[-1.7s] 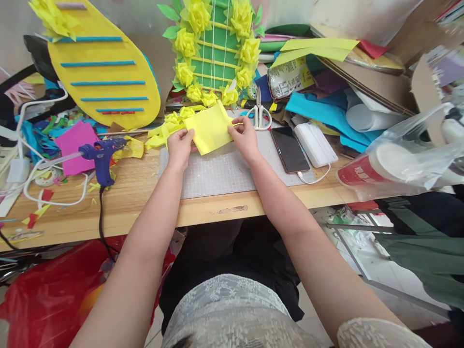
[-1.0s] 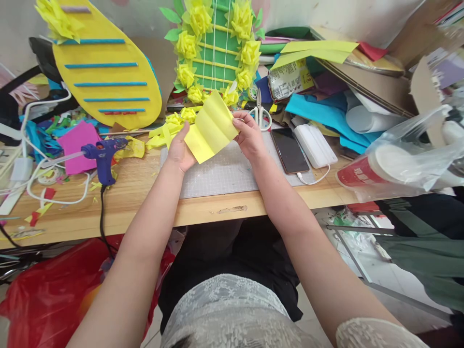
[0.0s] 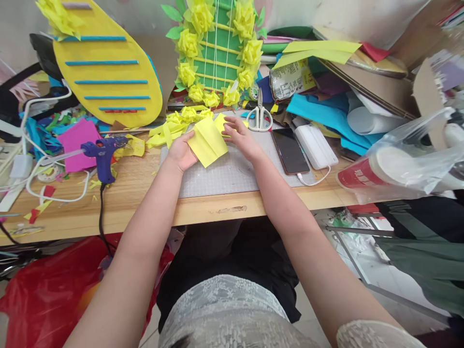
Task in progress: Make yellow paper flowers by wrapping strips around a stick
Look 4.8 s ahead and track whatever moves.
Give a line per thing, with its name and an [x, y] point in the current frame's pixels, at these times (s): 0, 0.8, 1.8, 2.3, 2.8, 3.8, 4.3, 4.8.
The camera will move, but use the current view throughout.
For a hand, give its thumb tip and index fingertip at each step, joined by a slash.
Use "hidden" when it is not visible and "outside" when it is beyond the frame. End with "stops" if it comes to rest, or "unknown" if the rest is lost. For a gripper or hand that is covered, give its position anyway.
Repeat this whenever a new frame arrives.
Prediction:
yellow paper sheet: [207, 141] [214, 133] [209, 135] [210, 141] [207, 140] [212, 139] [207, 148] [207, 142]
left hand: [195, 130]/[207, 126] [202, 132]/[199, 129] [183, 124]/[175, 122] [204, 127]/[201, 125] [203, 132]/[201, 129] [204, 136]/[206, 135] [184, 119]/[198, 129] [198, 127]/[197, 126]
right hand: [223, 125]/[222, 123] [225, 129]/[230, 117] [227, 128]/[229, 114] [220, 123]/[217, 109] [246, 109]/[248, 103] [220, 130]/[222, 130] [228, 139]/[220, 141] [223, 131]/[222, 123]

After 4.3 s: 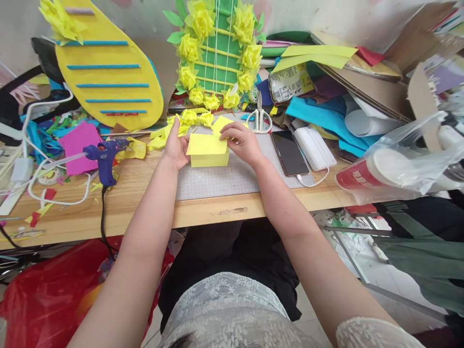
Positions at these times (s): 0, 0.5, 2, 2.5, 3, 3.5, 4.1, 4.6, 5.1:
yellow paper sheet: [208, 150] [208, 144] [216, 152] [217, 152] [214, 150] [218, 141] stops
left hand: [186, 121]/[199, 131] [199, 130]/[198, 129] [212, 136]/[209, 136] [214, 137]/[211, 137] [209, 131]/[208, 133] [213, 136]/[212, 136] [214, 131]/[211, 143] [212, 134]/[210, 141] [214, 142]/[211, 137]
right hand: [229, 141]/[221, 144] [224, 134]/[223, 125] [218, 135]/[221, 130] [220, 130]/[226, 127] [220, 134]/[226, 130] [228, 124]/[233, 122] [232, 122]/[236, 114] stops

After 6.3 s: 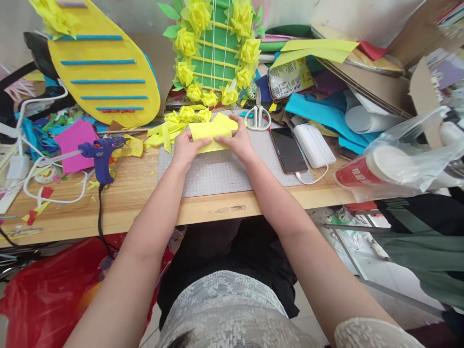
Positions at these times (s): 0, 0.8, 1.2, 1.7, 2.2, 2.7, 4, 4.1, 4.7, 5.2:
yellow paper sheet: [211, 136] [211, 132] [210, 131] [212, 145] [210, 141] [212, 142] [215, 133] [215, 132] [213, 132] [221, 132]
left hand: [213, 140]/[206, 131] [206, 141]/[204, 131] [201, 142]/[202, 132] [201, 135]/[200, 132] [205, 136]/[198, 126] [206, 134]/[201, 129] [211, 132]/[209, 131] [210, 131]/[210, 133] [204, 132]/[207, 123] [204, 130]/[202, 118]
right hand: [214, 137]/[227, 115] [225, 134]/[225, 114] [228, 132]/[227, 108] [227, 131]/[224, 110] [221, 133]/[221, 128] [219, 134]/[220, 133] [223, 127]/[227, 128] [223, 127]/[227, 128] [228, 116]/[219, 125] [224, 131]/[231, 113]

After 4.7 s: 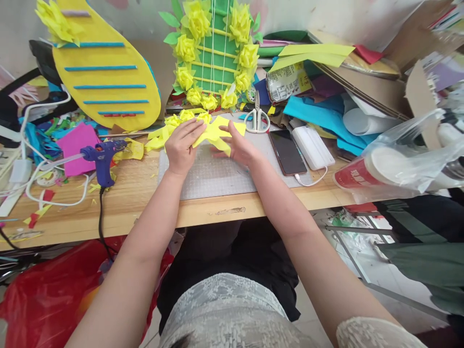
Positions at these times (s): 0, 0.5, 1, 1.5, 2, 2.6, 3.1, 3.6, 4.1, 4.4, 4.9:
left hand: [204, 135]/[206, 127] [204, 134]/[202, 122] [206, 139]/[206, 137] [208, 138]/[206, 138] [205, 140]/[203, 138] [200, 133]/[198, 135] [197, 129]/[197, 132] [203, 130]/[204, 136] [211, 138]/[211, 141] [212, 139]/[210, 140] [209, 141]/[206, 138]
right hand: [227, 119]/[219, 128] [223, 134]/[230, 117] [219, 137]/[225, 123] [215, 140]/[220, 131] [216, 140]/[222, 131] [215, 142]/[221, 132] [213, 143]/[219, 133] [216, 138]/[223, 130] [223, 131]/[228, 123] [220, 130]/[227, 123] [219, 134]/[227, 129]

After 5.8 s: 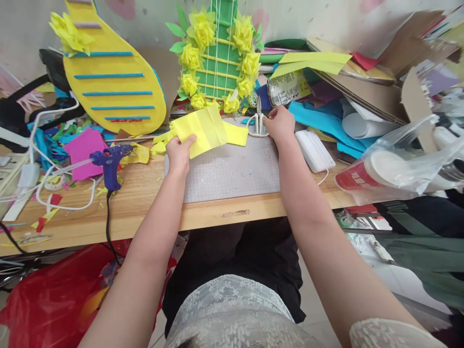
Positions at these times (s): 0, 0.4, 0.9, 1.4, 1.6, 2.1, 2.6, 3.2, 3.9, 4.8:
yellow paper sheet: [200, 130] [198, 130] [183, 120] [184, 120] [183, 121] [184, 122] [183, 122] [188, 126] [186, 131] [189, 133]
white-handled scissors: [259, 118] [257, 116] [240, 145] [216, 148] [213, 147] [214, 147] [215, 147] [211, 142] [212, 143] [213, 137]
left hand: [197, 135]/[192, 133] [195, 135]/[190, 133] [180, 130]/[175, 126] [180, 131]/[177, 127] [181, 132]/[177, 128] [181, 133]/[177, 128] [182, 132]/[178, 128] [187, 133]/[183, 128] [188, 133]/[185, 128] [192, 134]/[190, 128]
right hand: [262, 121]/[266, 118] [256, 125]/[263, 114] [237, 156]/[241, 149] [210, 155]/[224, 161] [209, 154]/[220, 160] [209, 156]/[220, 159] [210, 156]/[221, 159] [204, 150]/[218, 155] [205, 151]/[219, 156] [208, 138]/[213, 152]

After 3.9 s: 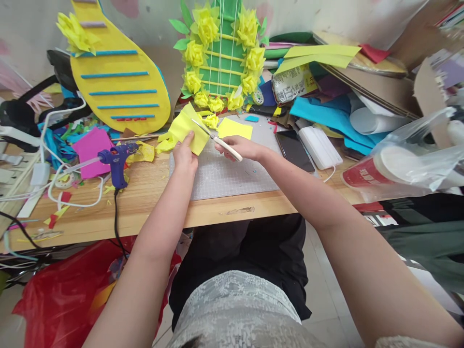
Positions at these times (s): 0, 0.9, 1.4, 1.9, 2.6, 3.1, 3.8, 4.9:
yellow paper sheet: [190, 129] [194, 131] [194, 131] [195, 131] [195, 131] [162, 125] [213, 139] [245, 122]
white-handled scissors: [217, 140] [218, 134] [216, 133] [219, 133] [218, 132] [238, 152] [239, 156] [239, 156]
left hand: [193, 131]/[189, 125] [197, 131]/[194, 125] [198, 132]/[195, 125] [199, 131]/[197, 126] [200, 131]/[198, 127] [165, 124]/[162, 119] [219, 139]/[216, 138] [190, 136]/[186, 123]
right hand: [210, 148]/[224, 153] [212, 135]/[218, 150] [210, 135]/[218, 148] [212, 135]/[221, 147] [212, 134]/[222, 147] [244, 156]/[247, 153] [222, 135]/[226, 134] [254, 121]/[256, 121]

